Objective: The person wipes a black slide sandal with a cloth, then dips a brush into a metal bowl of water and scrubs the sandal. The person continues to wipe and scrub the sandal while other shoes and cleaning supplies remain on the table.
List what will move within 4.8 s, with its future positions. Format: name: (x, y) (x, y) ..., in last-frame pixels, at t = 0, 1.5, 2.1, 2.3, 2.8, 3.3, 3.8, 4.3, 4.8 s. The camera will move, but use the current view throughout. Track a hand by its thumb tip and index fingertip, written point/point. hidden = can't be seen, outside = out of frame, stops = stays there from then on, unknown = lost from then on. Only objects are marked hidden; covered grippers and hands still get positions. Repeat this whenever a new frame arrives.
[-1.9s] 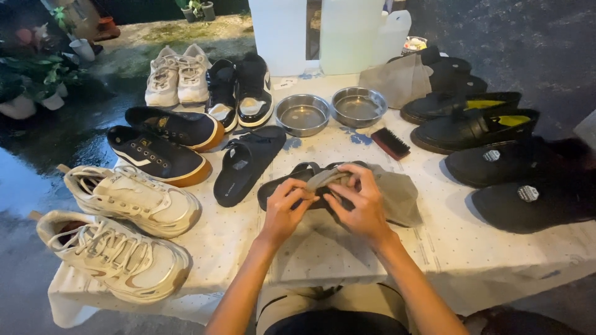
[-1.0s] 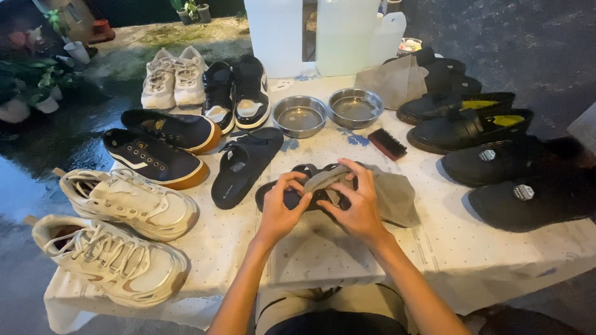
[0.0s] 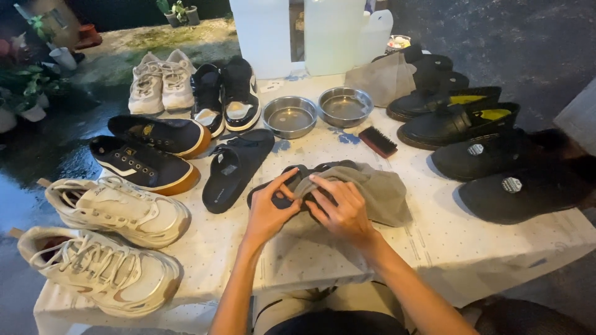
left hand: (300, 204)/(298, 171) (309, 209)/(302, 191) (308, 207)/(301, 191) (307, 206)/(301, 194) (305, 206)/(301, 193) (307, 202)/(306, 192) (302, 196)/(301, 186) (301, 196)/(299, 191) (300, 191)/(298, 187)
right hand: (307, 198)/(313, 192) (322, 190)/(317, 191) (331, 190)/(330, 190) (333, 197)/(332, 196) (333, 204)/(333, 202) (325, 202)/(325, 200) (329, 205)/(331, 204) (314, 207)/(315, 208) (309, 211)/(306, 211)

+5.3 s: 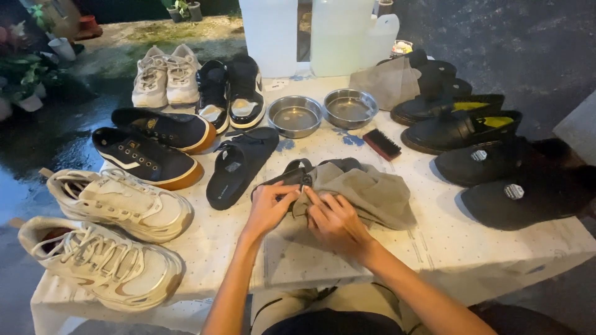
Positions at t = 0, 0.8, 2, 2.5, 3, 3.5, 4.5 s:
black slide sandal: (306, 181) (308, 187) (305, 188) (304, 181) (315, 196) (318, 200) (327, 204)
grey cloth: (361, 195) (366, 193) (382, 199) (445, 172) (365, 191) (370, 191) (375, 194)
left hand: (297, 190)/(304, 188) (307, 202)/(303, 191) (331, 212)/(333, 183) (331, 175)/(325, 160) (317, 153)/(311, 147) (317, 160)/(325, 172) (329, 178)/(326, 163)
right hand: (306, 214)/(312, 217) (346, 186)/(360, 198) (413, 183)/(412, 171) (508, 155)/(509, 134) (325, 189)/(320, 170) (328, 190)/(326, 169) (342, 189)/(338, 173)

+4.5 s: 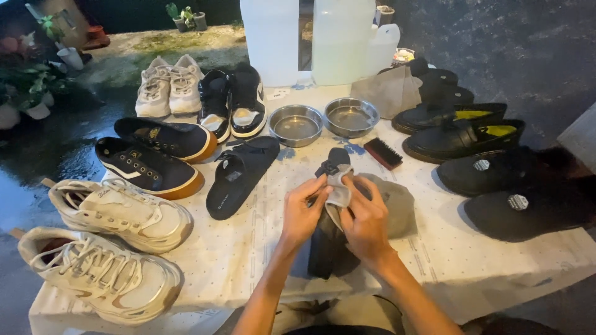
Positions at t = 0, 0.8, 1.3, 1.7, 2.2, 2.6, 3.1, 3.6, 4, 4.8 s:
black slide sandal: (328, 214) (329, 223) (325, 219) (324, 221) (330, 217) (330, 221) (329, 227) (329, 232) stops
left hand: (329, 188)/(327, 173) (324, 192)/(325, 182) (321, 188)/(328, 195) (322, 192)/(326, 204) (331, 201)/(325, 183) (324, 195)/(324, 187) (328, 197)/(333, 193) (326, 196)/(328, 191) (328, 200)/(331, 195) (327, 203)/(323, 193)
right hand: (342, 200)/(338, 183) (335, 209)/(331, 200) (328, 201)/(326, 189) (330, 203)/(328, 186) (334, 203)/(335, 189) (339, 196)/(339, 188) (326, 193)/(334, 176) (331, 192)/(329, 176) (337, 188)/(336, 176) (331, 191)/(341, 178)

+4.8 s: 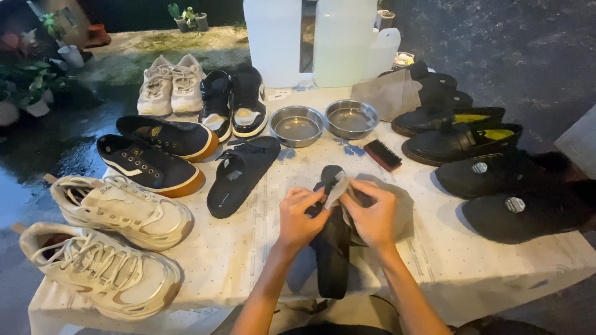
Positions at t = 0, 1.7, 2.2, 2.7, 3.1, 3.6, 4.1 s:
black slide sandal: (332, 233) (319, 194) (321, 194) (318, 199) stops
grey cloth: (374, 208) hidden hidden (525, 157) (441, 181) (446, 177) (427, 206)
left hand: (329, 202)/(326, 192) (328, 219)/(331, 222) (330, 215)/(337, 207) (336, 208)/(346, 198) (309, 226)/(317, 212) (325, 256)/(332, 233) (307, 198)/(328, 195)

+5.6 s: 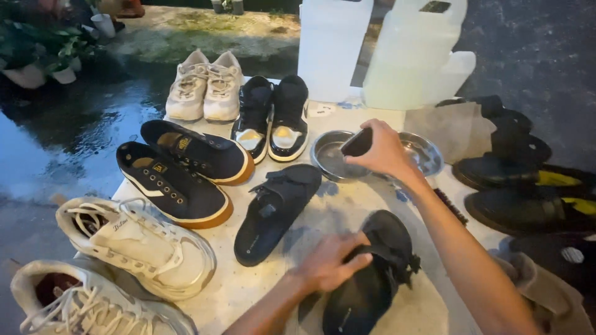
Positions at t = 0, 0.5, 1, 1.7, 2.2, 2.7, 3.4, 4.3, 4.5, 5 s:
black slide sandal: (371, 277) (369, 266) (371, 263) (375, 261) (372, 254) (377, 247) (380, 247) stops
small black scrub brush with pale bristles: (357, 143) (339, 156) (340, 150) (362, 101) (362, 99) (344, 144) (367, 87) (395, 68) (362, 113) (379, 85)
left hand: (370, 255)/(368, 251) (369, 254)/(371, 250) (369, 255)/(366, 257) (371, 260)/(369, 255) (361, 247)/(353, 252) (379, 264)/(371, 239) (369, 266)/(367, 233) stops
right hand: (344, 158)/(362, 128) (329, 165)/(344, 140) (330, 156)/(347, 134) (349, 116)/(362, 86) (352, 115)/(364, 81) (335, 155)/(336, 128) (355, 101)/(363, 69) (384, 82)/(408, 45) (354, 123)/(358, 99) (373, 97)/(382, 67)

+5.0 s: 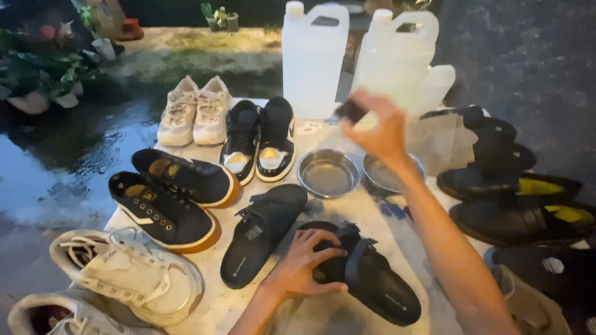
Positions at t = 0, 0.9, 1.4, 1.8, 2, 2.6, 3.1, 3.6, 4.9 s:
small black scrub brush with pale bristles: (351, 111) (344, 140) (341, 152) (331, 167) (333, 156) (336, 155) (346, 129) (358, 104) (392, 159)
left hand: (347, 287)/(347, 256) (349, 284)/(349, 259) (349, 285)/(360, 250) stops
right hand: (347, 121)/(354, 93) (337, 154)/(342, 120) (336, 158)/(335, 140) (323, 171)/(323, 147) (323, 168)/(323, 157) (330, 166)/(327, 143) (342, 140)/(342, 116) (355, 112)/(360, 92) (379, 162)/(396, 156)

